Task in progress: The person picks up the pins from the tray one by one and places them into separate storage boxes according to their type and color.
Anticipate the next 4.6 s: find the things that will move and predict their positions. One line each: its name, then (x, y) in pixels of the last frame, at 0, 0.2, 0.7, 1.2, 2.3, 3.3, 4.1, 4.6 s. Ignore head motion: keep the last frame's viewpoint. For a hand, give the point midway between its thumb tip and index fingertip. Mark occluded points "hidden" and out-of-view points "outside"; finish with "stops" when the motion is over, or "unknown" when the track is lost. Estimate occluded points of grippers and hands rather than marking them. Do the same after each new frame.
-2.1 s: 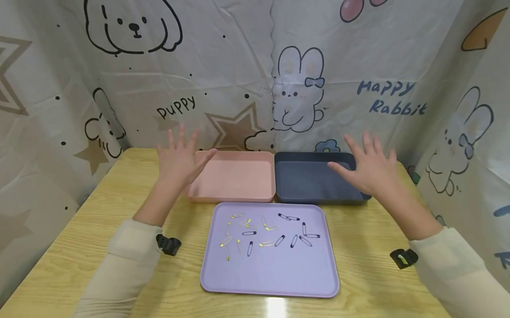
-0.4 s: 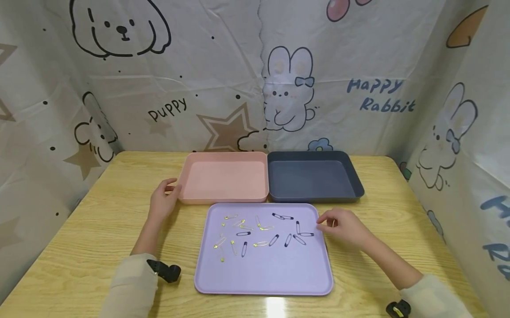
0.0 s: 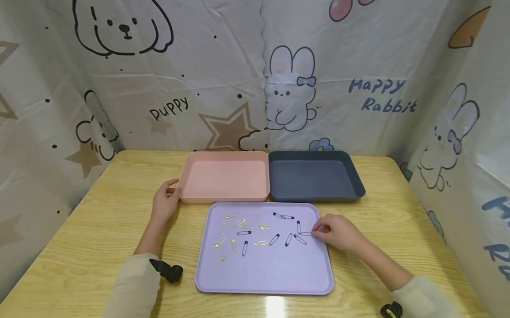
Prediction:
black safety pin: (306, 233) (306, 233) (305, 228) (296, 214) (261, 188) (232, 184) (224, 185) (221, 188)
right hand: (311, 231) (310, 232) (309, 229) (301, 215) (267, 190) (238, 186) (231, 188) (228, 190)

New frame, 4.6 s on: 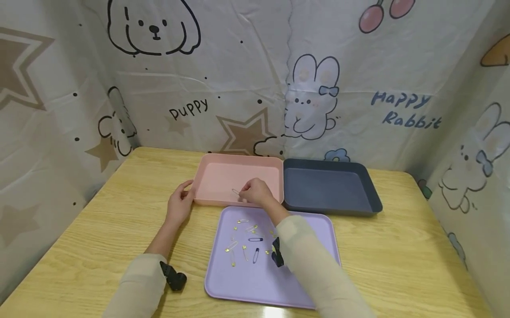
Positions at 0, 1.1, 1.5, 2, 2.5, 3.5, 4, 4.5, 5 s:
black safety pin: (313, 250) (313, 250) (313, 250) (313, 250) (313, 250) (313, 250) (313, 251) (310, 252) (307, 242)
right hand: (242, 194) (244, 193) (248, 191) (257, 193) (275, 200) (309, 231) (318, 251) (317, 251) (314, 243)

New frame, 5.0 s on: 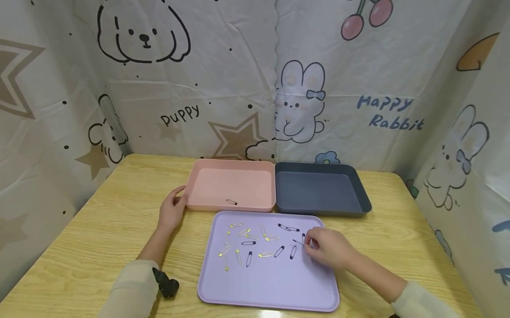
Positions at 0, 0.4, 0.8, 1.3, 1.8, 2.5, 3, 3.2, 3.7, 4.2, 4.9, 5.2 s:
black safety pin: (299, 243) (289, 225) (279, 210) (263, 202) (252, 195) (241, 194) (240, 194) (238, 195) (234, 198) stops
right hand: (305, 244) (296, 226) (286, 213) (270, 203) (259, 196) (247, 195) (244, 196) (243, 196) (240, 198) (244, 196) (248, 196) (253, 198)

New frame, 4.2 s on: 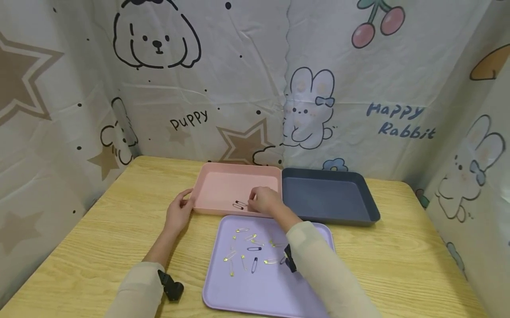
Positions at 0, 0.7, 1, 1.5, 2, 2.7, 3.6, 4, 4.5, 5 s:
right hand: (250, 200) (255, 201) (260, 203) (271, 208) (283, 214) (302, 226) (311, 248) (310, 249) (312, 247) (314, 246)

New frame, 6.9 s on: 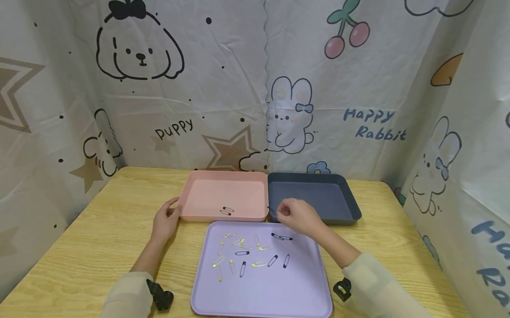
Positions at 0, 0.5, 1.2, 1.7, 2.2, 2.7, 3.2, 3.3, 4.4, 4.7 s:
black safety pin: (272, 210) (259, 203) (248, 198) (245, 196) (242, 197) (242, 204) stops
right hand: (279, 214) (266, 207) (254, 201) (251, 199) (248, 199) (248, 197) (250, 198) (251, 199) (270, 209) (275, 216)

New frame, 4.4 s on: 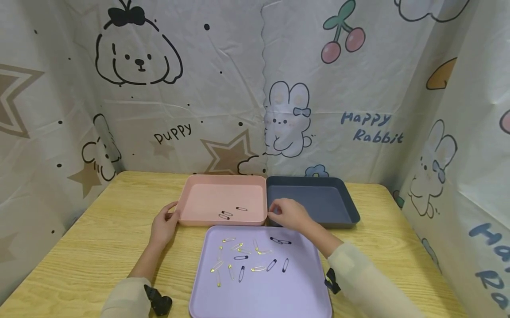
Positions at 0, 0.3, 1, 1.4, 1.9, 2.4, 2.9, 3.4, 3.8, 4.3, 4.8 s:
black safety pin: (284, 242) (284, 242) (284, 241) (283, 239) (283, 234) (278, 226) (268, 211) (258, 200) (254, 195) (247, 195) (245, 196)
right hand: (269, 213) (274, 220) (287, 240) (287, 239) (288, 235) (283, 225) (273, 211) (263, 202) (260, 197) (252, 197) (249, 199)

